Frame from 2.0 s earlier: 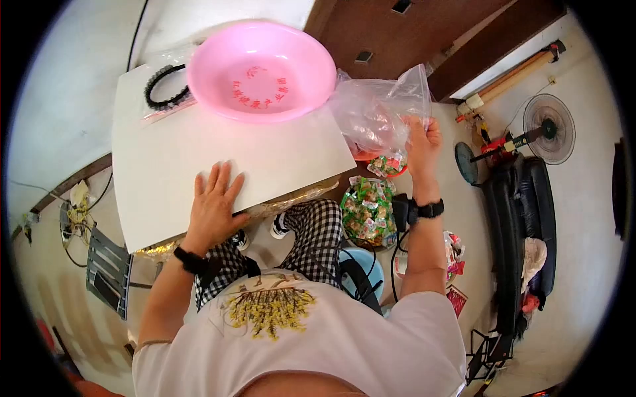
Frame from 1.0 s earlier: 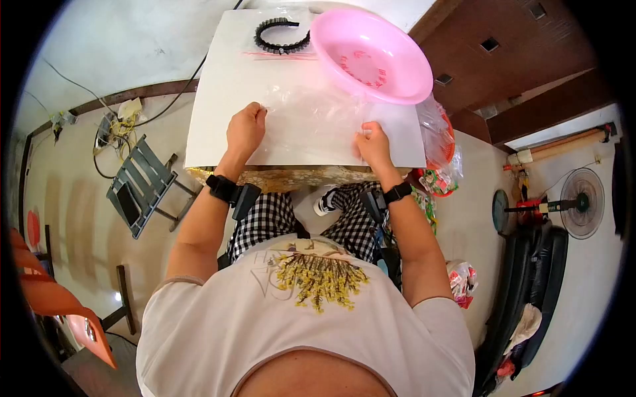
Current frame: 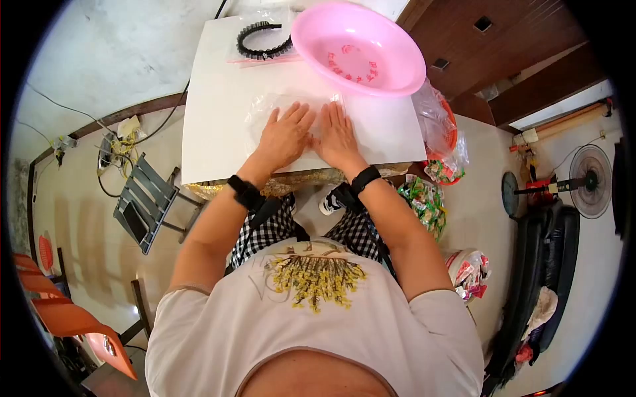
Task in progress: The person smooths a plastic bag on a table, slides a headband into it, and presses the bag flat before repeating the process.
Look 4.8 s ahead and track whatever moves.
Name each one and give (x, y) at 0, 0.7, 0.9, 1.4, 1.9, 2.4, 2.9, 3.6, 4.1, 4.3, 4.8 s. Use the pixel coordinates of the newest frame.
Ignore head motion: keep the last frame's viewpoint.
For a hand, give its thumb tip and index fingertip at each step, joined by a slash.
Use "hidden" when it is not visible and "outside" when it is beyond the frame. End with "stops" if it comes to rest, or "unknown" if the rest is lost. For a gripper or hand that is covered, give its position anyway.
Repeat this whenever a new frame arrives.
clear plastic zip bag: (296, 124) (302, 116) (306, 119) (136, 121) stops
clear plastic zip bag: hidden hidden hidden (430, 107) (428, 101) (466, 99) (342, 116) (279, 132) (254, 137) (263, 151) (265, 134)
left hand: (308, 136)/(307, 112) (301, 118)/(290, 89) (327, 138)/(324, 110) (327, 140)/(324, 109) (328, 139)/(325, 108) (328, 139)/(325, 109) (327, 120)/(331, 109) (222, 99)/(207, 90) (210, 128)/(212, 127) (229, 128)/(224, 121) (239, 115)/(237, 103)
right hand: (309, 137)/(328, 106) (314, 133)/(328, 107) (324, 134)/(330, 111) (439, 120)/(446, 117) (442, 107)/(444, 110) (484, 127)/(475, 116) (377, 140)/(362, 131) (303, 128)/(303, 127) (273, 139)/(275, 125) (257, 176)/(252, 143) (281, 163)/(283, 142)

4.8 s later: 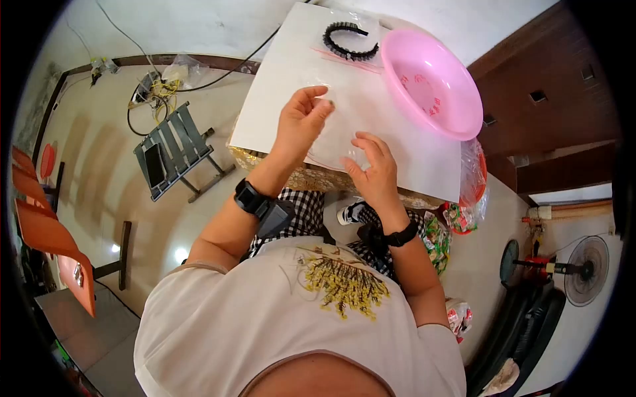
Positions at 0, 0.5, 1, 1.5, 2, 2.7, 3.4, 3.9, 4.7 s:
clear plastic zip bag: (336, 129) (357, 123) (354, 130) (343, 134) (338, 127) (340, 136) (317, 118) (315, 128) (315, 128)
left hand: (328, 102)/(327, 90) (313, 98)/(310, 86) (309, 101)/(313, 106) (312, 100)/(314, 93) (302, 88)/(302, 93) (305, 90)/(301, 91) (346, 169)/(350, 135) (229, 157)/(219, 133) (211, 191)/(207, 172)
right hand: (346, 161)/(356, 143) (385, 143)/(369, 133) (401, 145)/(391, 144) (419, 150)/(415, 156) (410, 153)/(408, 154) (387, 158)/(395, 145) (340, 157)/(350, 126) (325, 174)/(340, 136) (330, 175)/(336, 135)

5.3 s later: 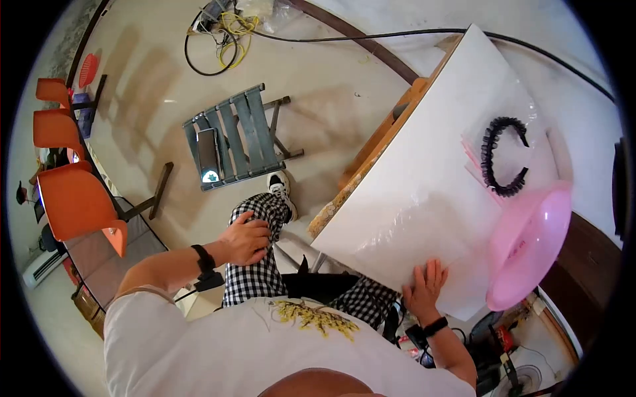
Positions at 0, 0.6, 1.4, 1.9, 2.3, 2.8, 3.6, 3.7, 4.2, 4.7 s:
clear plastic zip bag: (273, 14) (273, 14) (273, 14) (273, 14) (273, 14) (273, 14) (276, 14) (276, 14) (263, 9) outside
clear plastic zip bag: (402, 238) (402, 238) (400, 232) (136, 128) (66, 121) (97, 20) (165, 41) (169, 39) (197, 26) (192, 3)
left hand: (263, 253)/(265, 245) (185, 254)/(185, 246) (130, 182)/(135, 173) (65, 138)/(70, 119) (63, 137)/(62, 129) (90, 25)/(94, 19) (178, 29)/(177, 31) (179, 30)/(179, 31) (190, 22)/(191, 22) (195, 6)/(197, 5)
right hand: (404, 286)/(415, 269) (414, 298)/(417, 263) (404, 282)/(411, 263) (111, 190)/(115, 180) (54, 146)/(58, 127) (91, 19)/(95, 15) (282, 33)/(281, 37) (285, 28)/(284, 32) (274, 17)/(275, 19) (209, 12)/(209, 10)

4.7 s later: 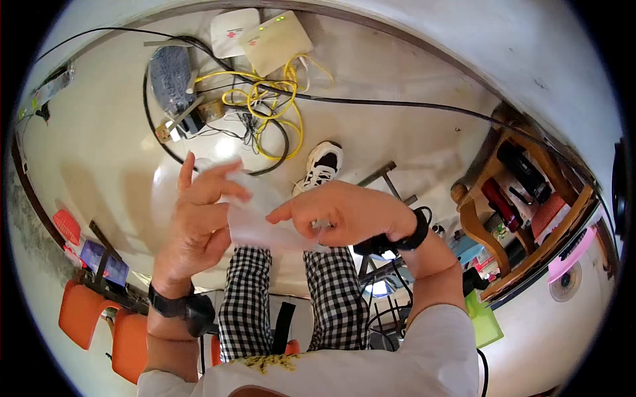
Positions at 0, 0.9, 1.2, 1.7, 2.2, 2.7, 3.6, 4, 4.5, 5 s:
clear plastic zip bag: (243, 213) (357, 94) (334, 381) outside outside outside outside (416, 394) (427, 387) (447, 372)
clear plastic zip bag: (194, 203) (260, 276) outside outside outside outside outside (416, 394) (426, 386) (446, 370)
left hand: (234, 223)/(241, 222) (253, 306)/(259, 291) outside outside outside outside outside (418, 391)/(422, 389) (429, 382)/(430, 383) (449, 368)/(451, 368)
right hand: (323, 239)/(311, 230) (388, 87)/(387, 93) (345, 384)/(335, 378) outside outside outside outside (418, 394)/(419, 393) (428, 386)/(435, 385) (447, 371)/(448, 369)

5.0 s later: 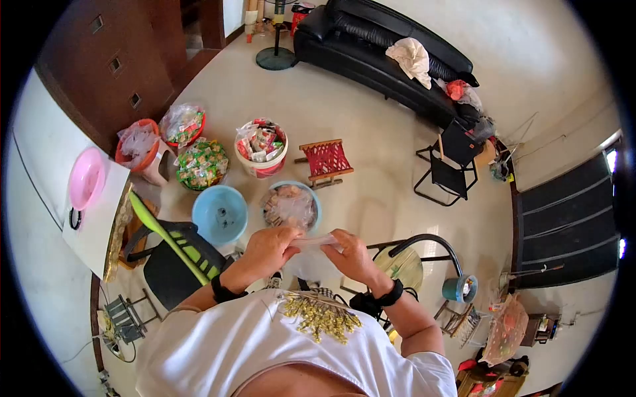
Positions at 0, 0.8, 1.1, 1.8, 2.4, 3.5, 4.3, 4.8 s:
clear plastic zip bag: (312, 256) (397, 134) (394, 105) (398, 68) (333, 15) (249, 3) outside hidden
clear plastic zip bag: (312, 258) (398, 136) (395, 106) (399, 68) (333, 15) (249, 3) outside hidden
left hand: (299, 250)/(296, 241) (382, 128)/(381, 125) (380, 96)/(381, 94) (388, 65)/(387, 66) (325, 14)/(324, 13) (237, 2)/(237, 3) outside outside
right hand: (323, 251)/(324, 242) (436, 107)/(433, 98) (453, 99)/(452, 93) (422, 52)/(419, 46) (363, 18)/(359, 18) (269, 2)/(265, 1) (269, 1)/(269, 0) outside

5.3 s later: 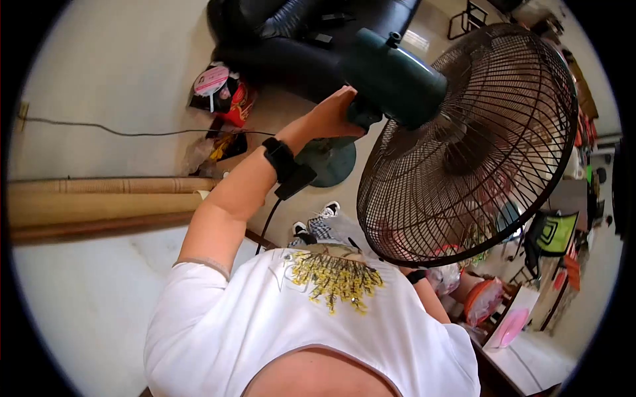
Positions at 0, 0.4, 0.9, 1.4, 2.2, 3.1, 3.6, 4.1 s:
clear plastic zip bag: hidden hidden (351, 246) (364, 254) (332, 257) (406, 325) (470, 302) (507, 289)
clear plastic zip bag: hidden hidden (348, 247) (362, 254) (330, 258) (404, 325) (469, 303) (506, 289)
dark green pedestal fan: (447, 124) (448, 127) (442, 113) (438, 107) (453, 99) (445, 90) stops
left hand: (363, 132)/(366, 95) (376, 122)/(386, 107) (381, 112)/(386, 103) (378, 106)/(385, 101) (387, 105)/(393, 96) (331, 144)/(321, 120) (338, 224)/(332, 216) (440, 191)/(436, 189)
right hand: (387, 240)/(384, 234) (384, 248)/(383, 239) (364, 264)/(366, 254) (377, 274)/(376, 267) (349, 277)/(352, 269) (415, 336)/(419, 331) (477, 313)/(477, 312) (512, 303)/(511, 303)

